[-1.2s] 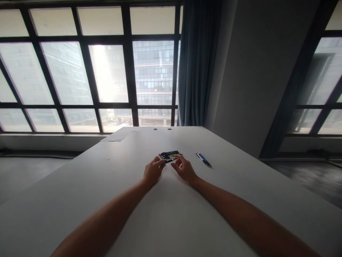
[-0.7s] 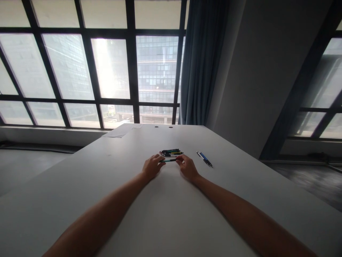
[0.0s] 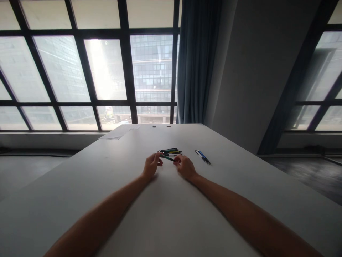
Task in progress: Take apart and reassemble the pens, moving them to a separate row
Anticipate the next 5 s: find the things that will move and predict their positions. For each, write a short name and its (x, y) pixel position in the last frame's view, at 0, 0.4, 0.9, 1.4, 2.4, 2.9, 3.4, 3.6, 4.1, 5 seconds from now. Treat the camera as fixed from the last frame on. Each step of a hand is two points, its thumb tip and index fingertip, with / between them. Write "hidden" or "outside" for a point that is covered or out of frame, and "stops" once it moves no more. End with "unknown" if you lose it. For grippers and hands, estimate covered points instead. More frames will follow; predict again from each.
green pen with dark grip: (168, 158) (170, 158) (172, 157) (159, 164) (160, 164) (159, 165) (158, 164) (157, 165) (155, 164) (154, 165)
left hand: (160, 153)/(163, 155) (164, 159)/(166, 157) (163, 162)/(167, 155) (171, 167)/(167, 164) (169, 165)/(166, 161) (167, 164)/(165, 165) (167, 164)/(166, 162) (165, 163)/(164, 165) (169, 165)/(163, 164) (168, 164)/(162, 166)
right hand: (175, 162)/(175, 161) (178, 159)/(177, 157) (175, 159)/(174, 158) (170, 162)/(172, 169) (170, 161)/(171, 166) (169, 163)/(170, 165) (169, 163)/(169, 164) (170, 163)/(169, 162) (170, 164)/(167, 161) (176, 158)/(173, 157)

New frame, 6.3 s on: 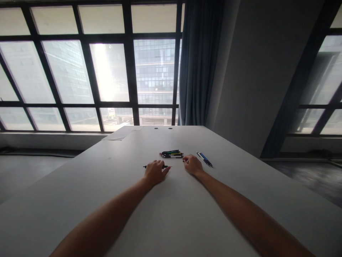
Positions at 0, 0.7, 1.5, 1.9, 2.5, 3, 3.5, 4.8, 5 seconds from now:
small metal spring: hidden hidden hidden hidden hidden hidden hidden (173, 163) (183, 154)
right hand: (186, 162)/(183, 160) (185, 163)/(180, 159) (174, 165)/(173, 165) (178, 162)/(177, 162) (174, 165)/(172, 165) (173, 166)/(172, 164) (173, 164)/(172, 165) (176, 163)/(175, 163) (184, 155)/(183, 155)

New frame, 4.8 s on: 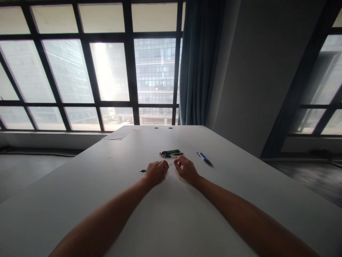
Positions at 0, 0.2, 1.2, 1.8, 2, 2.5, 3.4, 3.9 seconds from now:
small metal spring: (174, 163) (183, 154) hidden (180, 160) (180, 160) hidden hidden hidden
right hand: (177, 162)/(176, 163) (184, 155)/(183, 155) (183, 162)/(176, 157) (185, 162)/(183, 161) (185, 163)/(184, 160) (182, 164)/(178, 161) (178, 158)/(177, 163) (181, 156)/(181, 161)

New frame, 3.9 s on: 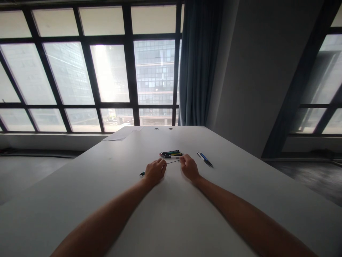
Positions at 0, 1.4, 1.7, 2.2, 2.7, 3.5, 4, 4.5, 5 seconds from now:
green pen with dark grip: (153, 169) (155, 169) (154, 170) (154, 168) (160, 169) (161, 162) (155, 166) stops
thin ink refill: (173, 162) (172, 160) (173, 164) hidden hidden (175, 165) (175, 165) (175, 165) (171, 170)
left hand: (166, 164)/(165, 166) (174, 172)/(169, 170) (172, 170)/(169, 170) (165, 169)/(170, 166) (170, 168)/(173, 159) (161, 162)/(163, 161) (155, 166)/(156, 164) (161, 166)/(162, 159) (161, 166)/(159, 164)
right hand: (181, 157)/(181, 162) (173, 167)/(169, 165) (172, 169)/(169, 168) (173, 169)/(171, 165) (172, 168)/(171, 167) (179, 159)/(177, 158) (187, 156)/(184, 156) (183, 161)/(179, 157) (172, 169)/(168, 172)

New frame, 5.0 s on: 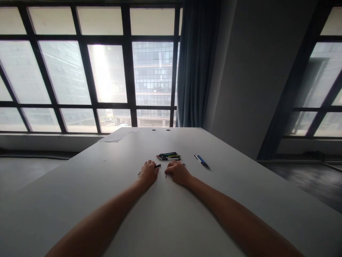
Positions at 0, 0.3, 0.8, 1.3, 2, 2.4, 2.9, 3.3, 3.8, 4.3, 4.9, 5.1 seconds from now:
thin ink refill: (167, 173) (166, 175) (167, 169) (170, 162) (168, 165) (169, 164) hidden hidden hidden hidden hidden hidden
left hand: (157, 168)/(156, 166) (155, 168)/(156, 168) (156, 165)/(156, 165) (155, 165)/(157, 166) (157, 168)/(161, 168) (157, 168)/(162, 167) stops
right hand: (169, 172)/(164, 174) (168, 173)/(165, 175) (171, 167)/(168, 169) (176, 164)/(171, 163) (172, 165)/(167, 166) (173, 164)/(173, 165) (173, 165)/(172, 167) (171, 166)/(170, 168) (186, 158)/(185, 158) (179, 164)/(177, 165) (175, 166)/(173, 168) (176, 164)/(173, 166)

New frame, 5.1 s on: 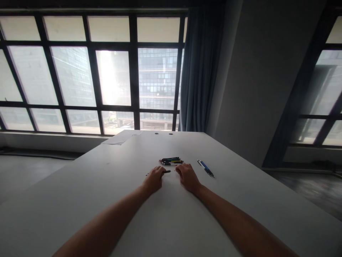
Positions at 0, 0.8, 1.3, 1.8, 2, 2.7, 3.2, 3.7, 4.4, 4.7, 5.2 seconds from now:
right hand: (179, 169)/(176, 172) (178, 170)/(175, 171) (179, 170)/(176, 171) (177, 171)/(175, 171) (176, 171)/(174, 172) (176, 171)/(173, 172) (175, 172)/(173, 172) (176, 173)/(175, 172) (176, 173)/(174, 174) (179, 170)/(176, 167) (187, 170)/(187, 167)

